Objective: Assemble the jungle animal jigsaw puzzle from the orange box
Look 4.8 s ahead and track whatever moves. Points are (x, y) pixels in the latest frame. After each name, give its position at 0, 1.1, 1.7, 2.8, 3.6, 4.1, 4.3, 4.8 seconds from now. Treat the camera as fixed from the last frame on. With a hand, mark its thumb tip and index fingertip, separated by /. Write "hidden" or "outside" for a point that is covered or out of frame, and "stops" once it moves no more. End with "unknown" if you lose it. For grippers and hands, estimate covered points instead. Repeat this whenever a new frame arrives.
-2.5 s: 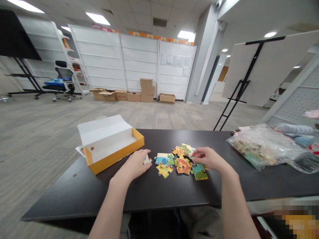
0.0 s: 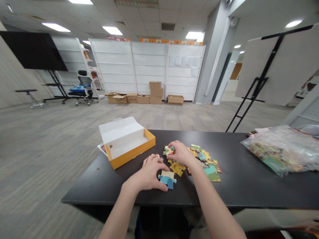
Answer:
left hand: (167, 192)/(170, 173) (174, 188)/(173, 169) (178, 163)/(176, 155) (176, 162)/(175, 157) (176, 162)/(175, 154) (177, 161)/(176, 155) stops
right hand: (168, 157)/(168, 149) (183, 161)/(183, 151) (179, 163)/(181, 155) (218, 144)/(215, 141) (207, 147)/(205, 148) (197, 150)/(197, 146) (195, 152)/(196, 149) (192, 151)/(195, 144)

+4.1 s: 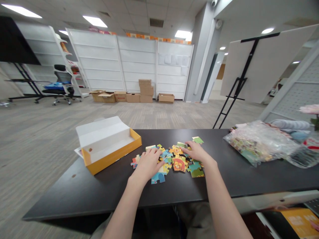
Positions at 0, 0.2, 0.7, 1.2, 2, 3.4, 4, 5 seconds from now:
right hand: (184, 148)/(184, 144) (182, 150)/(183, 147) (179, 149)/(182, 142) (181, 148)/(180, 142) (177, 150)/(180, 146) (204, 146)/(204, 144) (180, 153)/(181, 149) (185, 152)/(185, 148)

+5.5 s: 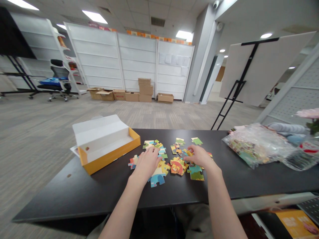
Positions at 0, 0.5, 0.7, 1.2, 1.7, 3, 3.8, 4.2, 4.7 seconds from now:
red and yellow lion face puzzle piece: (177, 167) (177, 167) (177, 167) (177, 167) (177, 167) (166, 162) (146, 159) (147, 159) (134, 179)
blue, green and yellow puzzle piece: (188, 153) (199, 149) (200, 148) (194, 149) (203, 151) stops
spiky lion mane puzzle piece: hidden hidden hidden hidden hidden (180, 164) (167, 161) (166, 159) (179, 150)
left hand: (159, 157)/(159, 152) (161, 159)/(160, 153) (162, 160)/(159, 154) (162, 160)/(159, 154) (161, 159)/(159, 155) (169, 167)/(170, 153) (147, 162)/(147, 152) (150, 164)/(149, 150) (133, 191)/(137, 172)
right hand: (185, 158)/(187, 151) (205, 145)/(203, 142) (205, 148)/(204, 144) (199, 151)/(198, 147) (210, 153)/(208, 151) (188, 162)/(185, 160) (168, 167)/(169, 158) (166, 167)/(166, 158) (176, 154)/(177, 147)

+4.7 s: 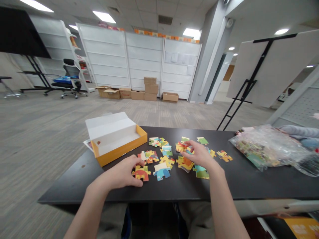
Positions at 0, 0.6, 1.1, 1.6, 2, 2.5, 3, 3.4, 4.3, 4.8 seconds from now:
teal and green puzzle piece: (201, 172) (201, 172) (201, 172) (202, 171) (203, 171) (200, 164) (193, 159) (188, 155) stops
spiky lion mane puzzle piece: (185, 148) (142, 169) stops
orange and yellow corner puzzle piece: (185, 163) (185, 163) (185, 162) (187, 163) (185, 162) (181, 154) (188, 158) (204, 179) (203, 178) (206, 179)
left hand: (141, 184)/(144, 167) (144, 145)/(148, 143) (179, 164)/(180, 157) (185, 171)/(189, 157) (185, 172)/(186, 158) (183, 162)/(181, 145) (190, 169)/(190, 150) (205, 192)/(203, 172) (206, 190)/(204, 171) (202, 179)/(199, 166)
right hand: (182, 152)/(183, 146) (146, 171)/(144, 164) (186, 167)/(186, 159) (189, 173)/(183, 159) (206, 176)/(205, 164) (202, 170)/(198, 161) (195, 160)/(191, 151) (217, 152)/(216, 151) (223, 159)/(226, 156) (220, 151)/(222, 148)

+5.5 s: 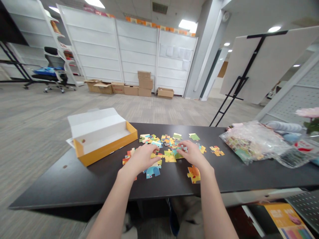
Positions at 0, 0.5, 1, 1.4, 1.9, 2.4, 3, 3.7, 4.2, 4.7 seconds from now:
blue and cream elephant puzzle piece: (153, 171) (152, 172) (150, 178) stops
teal and green puzzle piece: (178, 153) (178, 154) (178, 153) (179, 152) (180, 152) (218, 161) stops
yellow and lime green puzzle piece: (169, 156) (169, 156) (169, 156) (169, 156) (170, 156) (170, 157) (152, 140) (136, 137) (128, 144) (136, 150)
left hand: (159, 156)/(158, 152) (155, 168)/(152, 163) (156, 172)/(156, 165) (166, 162)/(166, 155) (170, 163)/(170, 151) (168, 162)/(170, 149) (153, 145)/(151, 133) (139, 141)/(134, 133) (130, 149)/(128, 137) (139, 153)/(136, 143)
right hand: (178, 149)/(177, 147) (178, 151)/(178, 147) (176, 158)/(176, 148) (178, 157)/(178, 148) (184, 150)/(181, 146) (218, 152)/(214, 152) (205, 148)/(205, 147) (167, 151)/(166, 151) (158, 157)/(157, 159) (160, 157)/(158, 159)

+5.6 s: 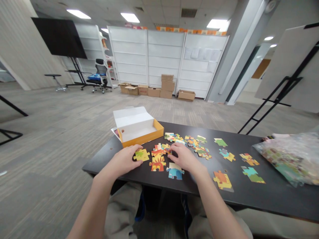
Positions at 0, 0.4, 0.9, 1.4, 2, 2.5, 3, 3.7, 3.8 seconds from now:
spiky lion mane puzzle piece: (158, 160) (159, 156) (160, 149) (198, 167) (202, 170) (202, 170) (202, 170) (202, 170) hidden
red, cream and teal puzzle piece: (157, 150) (157, 150) (157, 150) (157, 150) (157, 150) (164, 149) (147, 148) hidden hidden
multicolored orange puzzle piece: hidden hidden hidden (211, 149) (218, 155) (213, 155) (207, 151) (191, 152) (181, 155)
left hand: (140, 159)/(143, 150) (157, 164)/(157, 150) (157, 156)/(160, 139) (194, 173)/(199, 156) (190, 157)/(191, 148) (165, 152)/(164, 140) (151, 148)/(146, 144) (165, 153)/(164, 148) (165, 152)/(165, 148)
right hand: (169, 155)/(168, 154) (166, 154)/(166, 147) (176, 151)/(174, 143) (206, 151)/(208, 146) (211, 153)/(210, 151) (206, 152)/(205, 150) (202, 152)/(202, 150) (189, 155)/(190, 152) (181, 159)/(182, 155)

